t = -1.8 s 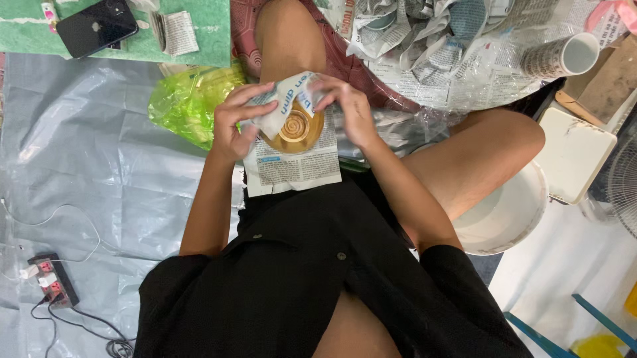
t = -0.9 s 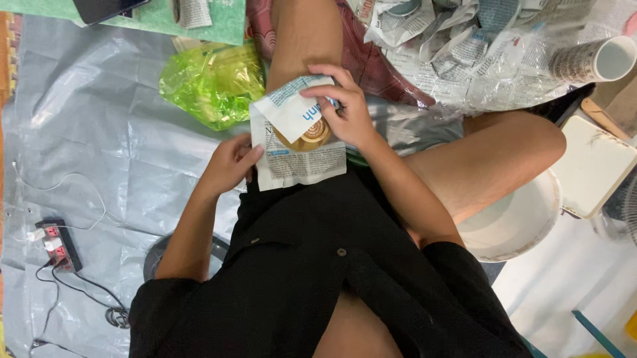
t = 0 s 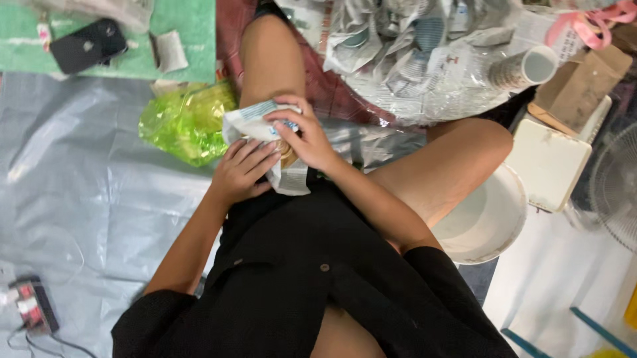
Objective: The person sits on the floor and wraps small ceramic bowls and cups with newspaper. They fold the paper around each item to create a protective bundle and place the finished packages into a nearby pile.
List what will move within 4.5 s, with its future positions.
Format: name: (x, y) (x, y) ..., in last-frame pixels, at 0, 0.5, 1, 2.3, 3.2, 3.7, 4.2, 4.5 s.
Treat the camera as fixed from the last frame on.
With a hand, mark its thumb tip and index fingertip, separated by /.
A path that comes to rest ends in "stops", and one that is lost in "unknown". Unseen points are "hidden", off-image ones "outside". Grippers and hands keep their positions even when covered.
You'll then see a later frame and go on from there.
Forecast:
amber ceramic bowl: (288, 153) (268, 148) (286, 153) hidden (457, 86) stops
small newspaper sheet with blue lettering: (267, 137) (256, 132) (290, 141) (469, 66) (473, 48) (476, 38) stops
left hand: (272, 178)/(279, 154) (259, 157)/(249, 148) (270, 147)/(278, 125) (454, 81)/(483, 58) (340, 128)/(361, 119) outside outside outside
right hand: (277, 127)/(270, 120) (273, 161)/(260, 125) (269, 173)/(287, 124) (453, 82)/(488, 65) (389, 92)/(420, 55) (222, 126)/(211, 84) (189, 125)/(180, 87) (194, 127)/(186, 91)

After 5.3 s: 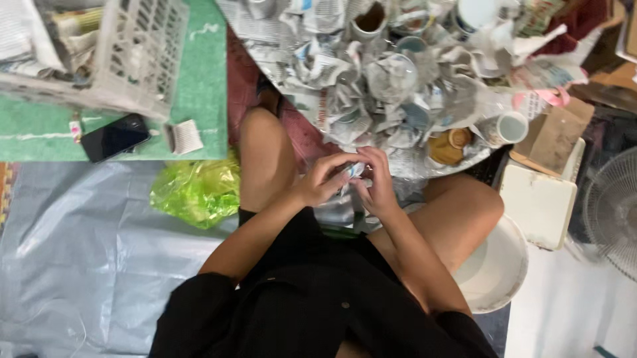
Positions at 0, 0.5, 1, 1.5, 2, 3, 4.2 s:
newspaper sheet with light blue panel: (353, 172) (366, 165) (367, 162) (364, 155) (373, 165) (284, 134) (254, 167)
left hand: (351, 175)/(363, 157) (351, 156)/(346, 168) (346, 150)/(345, 141) (354, 158)/(351, 165) (372, 191)/(370, 158) (260, 169)/(253, 162) (297, 189)/(286, 156)
right hand: (352, 175)/(361, 148) (372, 173)/(389, 152) (395, 157)/(394, 153) (383, 159)/(393, 169) (369, 168)/(374, 173) (375, 164)/(365, 164) (312, 224)/(311, 218)

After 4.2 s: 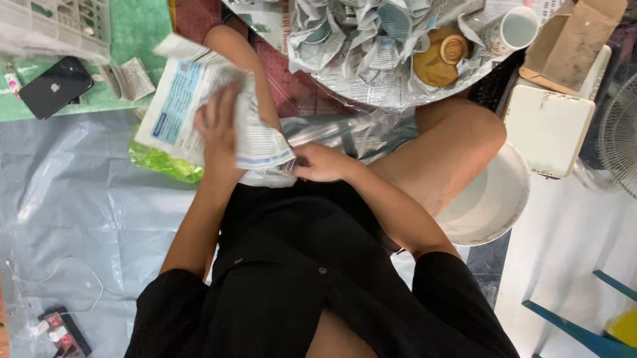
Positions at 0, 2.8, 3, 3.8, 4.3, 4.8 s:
newspaper sheet with light blue panel: (214, 114) (218, 101) (235, 113) (233, 123) (223, 127) (224, 132)
brown and white ceramic cup: hidden hidden (261, 58) (233, 57) (213, 66) (216, 67)
left hand: (262, 133)/(242, 96) (269, 106)/(268, 77) (289, 134)/(294, 122) (201, 151)/(204, 154) (172, 131)/(162, 127) (209, 79)/(195, 36)
right hand: (293, 171)/(293, 165) outside (273, 65)/(287, 18) (238, 62)/(234, 23) (219, 80)/(208, 32) (228, 98)/(206, 39)

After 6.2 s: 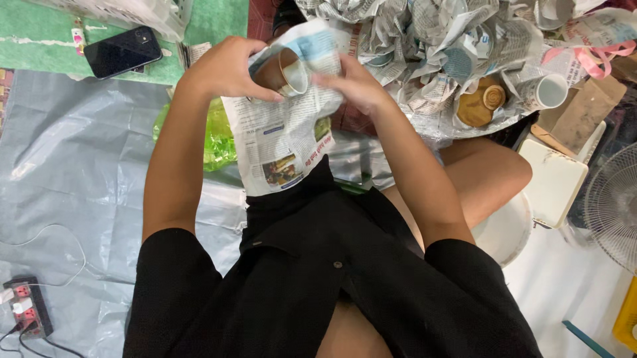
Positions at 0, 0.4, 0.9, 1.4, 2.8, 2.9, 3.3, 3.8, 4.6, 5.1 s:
newspaper sheet with light blue panel: (286, 119) (293, 125) (282, 133) (282, 125) (292, 129) (289, 129) (284, 123) (293, 134) (286, 133) (310, 145)
brown and white ceramic cup: (279, 74) (277, 70) (290, 97) (291, 101) (290, 92) (291, 96) (298, 108) hidden hidden hidden
left hand: (275, 103)/(267, 64) (282, 101)/(270, 58) (286, 118)/(277, 70) (281, 103)/(278, 71) (281, 111)/(287, 63) (280, 112)/(290, 59) (290, 123)/(287, 71) (293, 128)/(290, 86) (299, 150)/(294, 111) (309, 163)/(303, 133)
right hand: (312, 77)/(314, 56) (321, 105)/(330, 87) (297, 117)/(284, 65) (299, 112)/(286, 77) (297, 113)/(307, 96) (299, 115)/(314, 75) (297, 116)/(291, 63) (310, 139)/(297, 99) (315, 144)/(300, 110) (328, 157)/(312, 124)

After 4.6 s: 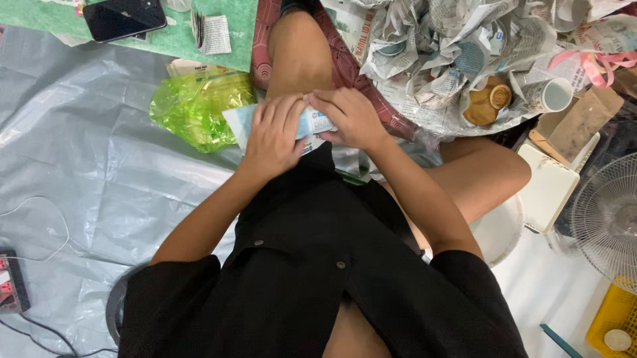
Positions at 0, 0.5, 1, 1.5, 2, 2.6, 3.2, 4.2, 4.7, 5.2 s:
newspaper sheet with light blue panel: (294, 121) (315, 135) (315, 150) (307, 150) (304, 163) (327, 156) (381, 105) outside outside outside
left hand: (306, 139)/(305, 99) (314, 153)/(311, 122) (324, 168)/(303, 135) (286, 155)/(292, 134) (300, 173)/(300, 143) (317, 149)/(323, 134) (386, 47)/(406, 41) outside outside outside
right hand: (321, 136)/(310, 99) (334, 149)/(321, 114) (334, 152)/(325, 125) (328, 162)/(330, 143) (346, 185)/(337, 176) (368, 186)/(374, 142) (367, 109)/(412, 86) unknown

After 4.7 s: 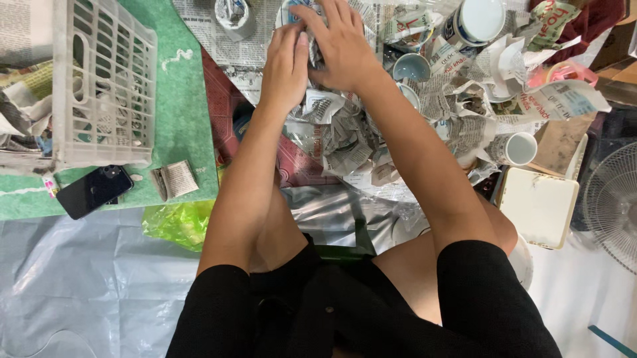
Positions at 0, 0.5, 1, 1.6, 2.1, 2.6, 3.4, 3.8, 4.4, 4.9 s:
newspaper sheet with light blue panel: (307, 30) (311, 32) (321, 40) (322, 21) (322, 21) (322, 21) (322, 21) (322, 21) hidden hidden
newspaper sheet with red headline and yellow panel: hidden hidden hidden outside outside outside (253, 260) (288, 270) (289, 298) (274, 265)
left hand: (301, 38)/(303, 23) (306, 38)/(301, 22) (302, 34)/(303, 16) (103, 136)/(95, 123) outside outside (243, 292)/(218, 258) (277, 276)/(274, 268) (264, 244)/(245, 230) (264, 262)/(264, 238)
right hand: (308, 67)/(298, 8) (315, 81)/(306, 17) (313, 81)/(329, 11) (247, 239)/(256, 194) (213, 288)/(201, 261) (216, 275)/(207, 249) (296, 239)/(284, 220) (300, 265)/(302, 251) (324, 283)/(316, 277) (306, 286)/(312, 267)

